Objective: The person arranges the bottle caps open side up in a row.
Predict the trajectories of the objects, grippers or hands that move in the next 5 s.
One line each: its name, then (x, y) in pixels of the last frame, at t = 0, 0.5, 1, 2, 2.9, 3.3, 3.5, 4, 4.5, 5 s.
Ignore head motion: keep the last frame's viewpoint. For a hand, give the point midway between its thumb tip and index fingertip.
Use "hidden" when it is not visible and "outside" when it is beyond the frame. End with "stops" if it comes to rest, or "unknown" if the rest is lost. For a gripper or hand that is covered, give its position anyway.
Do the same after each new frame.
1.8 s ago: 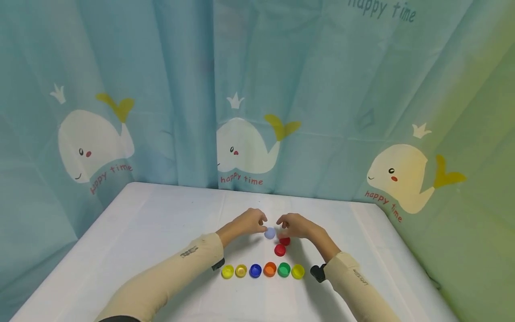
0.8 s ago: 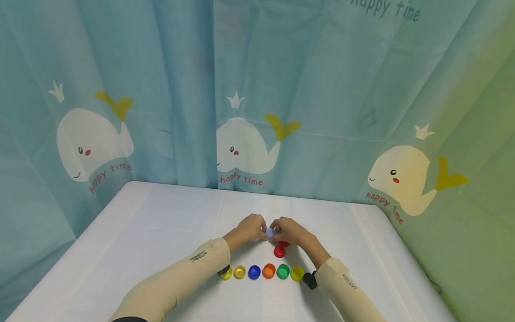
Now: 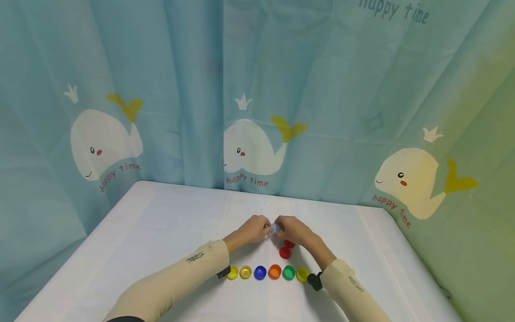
light blue bottle cap: (275, 228) (274, 221) (273, 220) (276, 222) (286, 228) (296, 234) (299, 239) (307, 253) (315, 261) (317, 269)
left hand: (271, 230) (271, 223) (271, 222) (273, 223) (286, 230) (288, 232) (291, 237) (300, 252) (308, 260) (311, 267)
right hand: (274, 232) (272, 226) (271, 224) (272, 224) (286, 231) (294, 237) (298, 242) (306, 255) (315, 264) (317, 273)

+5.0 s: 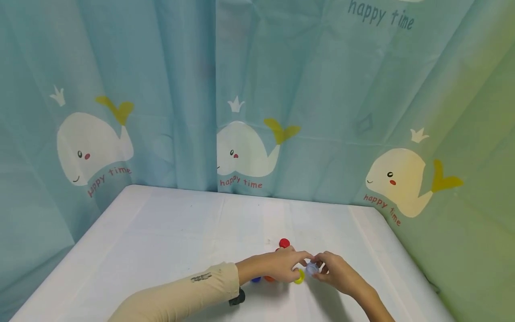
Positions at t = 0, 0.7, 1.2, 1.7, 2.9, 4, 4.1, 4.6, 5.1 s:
red bottle cap: (284, 243) (284, 243) (284, 243) (284, 243) (284, 243) (279, 232) (278, 231) (277, 231) (280, 228)
left hand: (305, 267) (307, 274) (308, 276) (293, 249) (276, 244) (278, 236) (278, 234) (276, 233) (277, 228)
right hand: (312, 273) (313, 279) (315, 281) (310, 268) (286, 247) (279, 237) (279, 235) stops

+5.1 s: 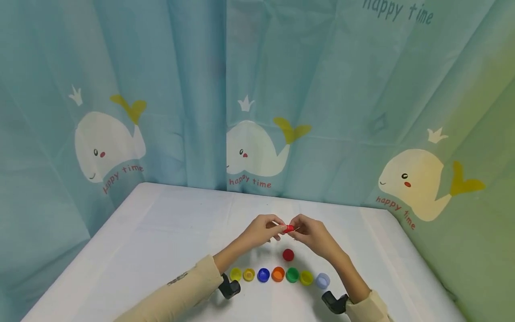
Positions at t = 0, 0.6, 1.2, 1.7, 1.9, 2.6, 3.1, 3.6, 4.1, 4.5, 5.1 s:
red bottle cap: (289, 229) (291, 229) (294, 233) (297, 239) (300, 241) (310, 253) (325, 264) (338, 274) (339, 279) stops
left hand: (286, 228) (289, 230) (289, 233) (291, 241) (294, 245) (303, 257) (315, 263) (328, 273) (332, 279) (333, 281) (330, 277)
right hand: (289, 233) (292, 238) (295, 235) (296, 241) (298, 245) (309, 258) (325, 269) (338, 280) (337, 284) stops

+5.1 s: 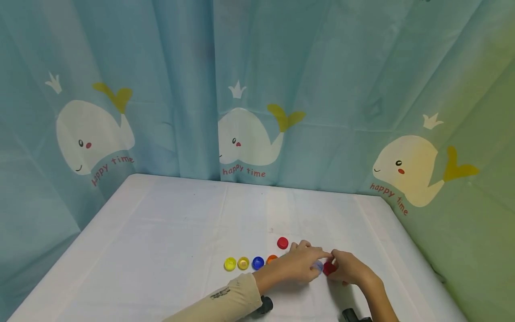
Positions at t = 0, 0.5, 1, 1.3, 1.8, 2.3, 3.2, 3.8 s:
red bottle cap: (282, 242) (282, 242) (282, 242) (283, 243) (281, 241) (279, 234) (277, 218) (278, 222)
left hand: (323, 264) (282, 236) (279, 245) (277, 245) (277, 249) (276, 241) (277, 218) (278, 223)
right hand: (329, 272) (319, 250) (289, 243) (283, 245) (282, 246) (280, 240) (279, 222) (279, 229)

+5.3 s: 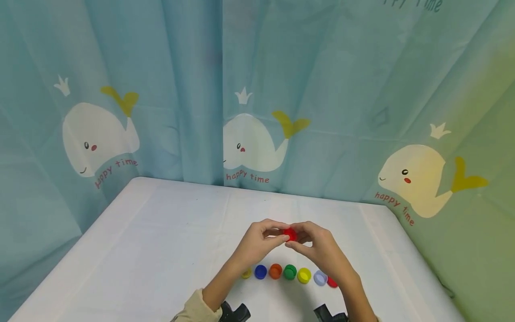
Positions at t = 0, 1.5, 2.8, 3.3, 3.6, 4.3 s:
red bottle cap: (290, 234) (296, 237) (338, 266) (346, 273) (347, 276) (346, 278)
left hand: (289, 233) (294, 237) (336, 263) (338, 271) (339, 276) (338, 277)
right hand: (288, 239) (293, 242) (337, 272) (345, 278) (345, 281) (345, 283)

